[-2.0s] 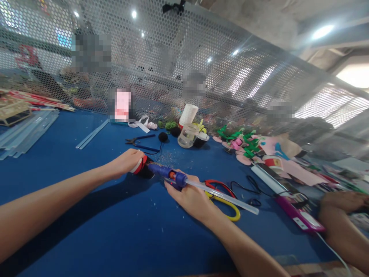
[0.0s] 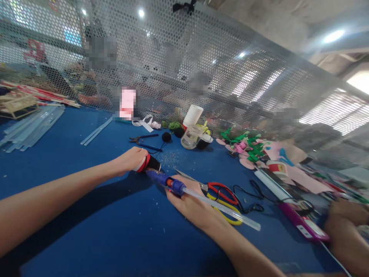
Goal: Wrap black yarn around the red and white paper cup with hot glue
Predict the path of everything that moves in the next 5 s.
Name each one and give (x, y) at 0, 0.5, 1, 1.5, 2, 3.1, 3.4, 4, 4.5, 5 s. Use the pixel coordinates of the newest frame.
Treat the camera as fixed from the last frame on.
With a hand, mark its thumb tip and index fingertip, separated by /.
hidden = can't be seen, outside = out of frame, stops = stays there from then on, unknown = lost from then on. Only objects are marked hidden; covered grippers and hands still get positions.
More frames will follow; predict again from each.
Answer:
red and white paper cup wrapped in black yarn: (149, 164) (147, 165) (148, 166) (149, 166) (150, 166) (149, 167) (150, 166) (150, 166) (153, 163) (160, 176)
blue hot glue gun: (168, 183) (174, 174) (177, 171) (180, 167) (179, 166) (179, 170) (179, 165) (195, 153) (194, 157) (208, 172)
left hand: (147, 154)/(146, 161) (148, 154)/(145, 160) (149, 154)/(145, 162) (150, 153)/(144, 162) (151, 154)/(143, 161) (150, 154)/(143, 161) (149, 153)/(143, 162) (150, 153)/(145, 163) (154, 151)/(154, 162) (158, 165)/(156, 176)
right hand: (171, 187)/(169, 190) (175, 179)/(170, 181) (173, 178)/(172, 182) (173, 174)/(174, 180) (173, 173)/(174, 179) (173, 177)/(173, 184) (173, 173)/(174, 179) (189, 157)/(189, 162) (192, 157)/(196, 166) (156, 151)/(150, 159)

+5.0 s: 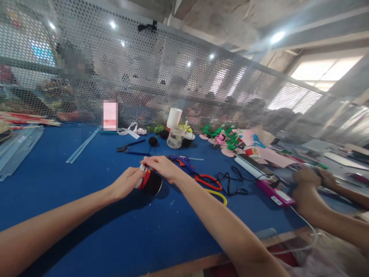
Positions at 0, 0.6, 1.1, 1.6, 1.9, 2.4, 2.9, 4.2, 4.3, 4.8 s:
red and white paper cup wrapped in black yarn: (150, 181) (145, 182) (144, 184) (146, 187) (151, 191) (151, 188) (152, 188) (152, 185) (148, 178) (143, 171)
black yarn strand: (147, 159) (151, 167) (152, 169) (153, 171) (154, 170) (155, 168) (155, 169) (150, 166) (147, 159) (147, 159)
left hand: (147, 171)/(146, 181) (146, 167)/(142, 176) (147, 168)/(143, 177) (149, 170)/(145, 179) (152, 173)/(147, 185) (151, 172)/(147, 185) (151, 174)/(148, 187) (149, 172)/(147, 184) (144, 164)/(143, 172) (135, 160)/(138, 164)
right hand: (144, 158)/(140, 166) (157, 152)/(155, 159) (160, 152)/(159, 159) (161, 151)/(160, 158) (159, 151)/(158, 158) (159, 151)/(158, 157) (156, 154)/(156, 161) (151, 165)/(154, 173) (156, 157)/(157, 165) (145, 176)/(146, 157)

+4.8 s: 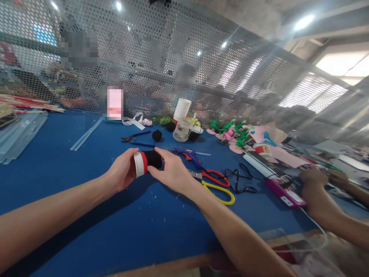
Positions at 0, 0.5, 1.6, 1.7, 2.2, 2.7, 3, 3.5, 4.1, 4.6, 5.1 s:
red and white paper cup wrapped in black yarn: (148, 162) (148, 163) (152, 170) (151, 170) (153, 181) (152, 181) (150, 175) (146, 166) (141, 160) stops
blue hot glue gun: (189, 155) (189, 155) (189, 155) (189, 155) (189, 155) (189, 155) (189, 155) (194, 142) (175, 138) (168, 153) (167, 153)
left hand: (140, 150)/(143, 154) (140, 152)/(143, 156) (148, 164)/(150, 173) (148, 163)/(148, 173) (157, 164)/(155, 178) (157, 167)/(150, 179) (153, 160)/(147, 175) (147, 154)/(141, 168) (140, 147)/(136, 162) stops
right hand: (150, 167)/(151, 148) (151, 167)/(152, 150) (163, 153)/(154, 166) (158, 164)/(151, 167) (159, 163)/(147, 158) (160, 159)/(150, 156) (191, 143)/(187, 143) (189, 153)/(190, 146) (167, 160)/(170, 168) (165, 170)/(165, 172) (163, 169)/(164, 172)

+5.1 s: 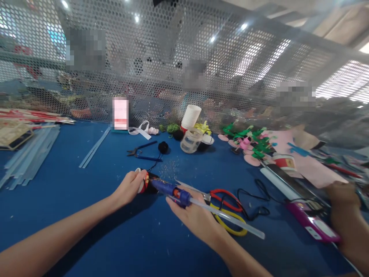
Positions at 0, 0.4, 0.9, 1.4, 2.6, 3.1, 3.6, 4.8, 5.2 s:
blue hot glue gun: (174, 193) (172, 194) (173, 194) (170, 197) (175, 190) (177, 188) hidden (169, 197) (178, 186)
left hand: (148, 170)/(142, 185) (147, 164)/(143, 177) (148, 164)/(144, 177) (148, 164)/(144, 178) (149, 168)/(142, 182) (148, 170)/(142, 184) (149, 171)/(141, 185) (148, 166)/(142, 180) (148, 164)/(142, 179)
right hand: (170, 197)/(171, 199) (171, 197)/(171, 202) (172, 197)/(172, 203) (172, 200)/(170, 205) (173, 194)/(173, 199) (175, 191)/(172, 196) unknown

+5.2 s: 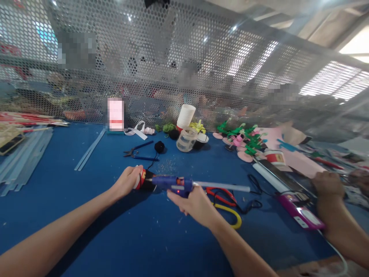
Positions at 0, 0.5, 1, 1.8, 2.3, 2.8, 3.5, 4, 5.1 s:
red and white paper cup wrapped in black yarn: (145, 180) (146, 179) (149, 180) (150, 188) (155, 194) (158, 195) (156, 193) (156, 195) (149, 182)
blue hot glue gun: (175, 185) (188, 159) (190, 161) (193, 166) stops
black yarn strand: (152, 163) (152, 163) (152, 163) (160, 170) (161, 173) (160, 174) (158, 170) (156, 169) (154, 162)
left hand: (145, 165)/(139, 180) (143, 163)/(139, 178) (147, 169)/(140, 185) (150, 173)/(149, 183) (154, 181)/(147, 193) (155, 184)/(143, 198) (152, 184)/(138, 198) (150, 184)/(138, 198) (148, 170)/(144, 183)
right hand: (170, 192)/(173, 195) (190, 160)/(189, 171) (177, 160)/(177, 169) (164, 156)/(164, 163) (165, 155)/(166, 164) (161, 159)/(162, 168) (155, 168)/(159, 176) (151, 173)/(158, 179) (157, 181)/(160, 182)

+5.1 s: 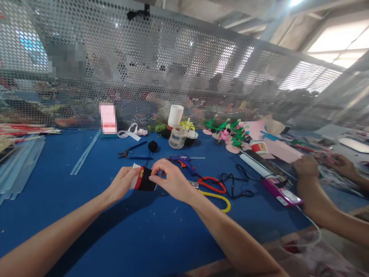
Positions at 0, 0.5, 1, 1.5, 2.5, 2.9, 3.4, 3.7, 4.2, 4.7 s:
blue hot glue gun: (183, 162) (183, 162) (183, 162) (183, 162) (182, 160) (176, 165) (164, 179) (163, 183) (162, 186) (162, 187)
left hand: (142, 168)/(138, 180) (140, 167)/(140, 178) (144, 173)/(140, 187) (149, 171)/(146, 180) (141, 173)/(133, 183) (140, 171)/(134, 181) stops
right hand: (150, 177)/(154, 178) (168, 165)/(166, 164) (155, 178)/(153, 170) (151, 189)/(152, 170) (187, 166)/(187, 162) (172, 172)/(173, 176) (164, 185)/(166, 190) (164, 187)/(165, 189) (165, 188)/(165, 192) (166, 190)/(165, 193)

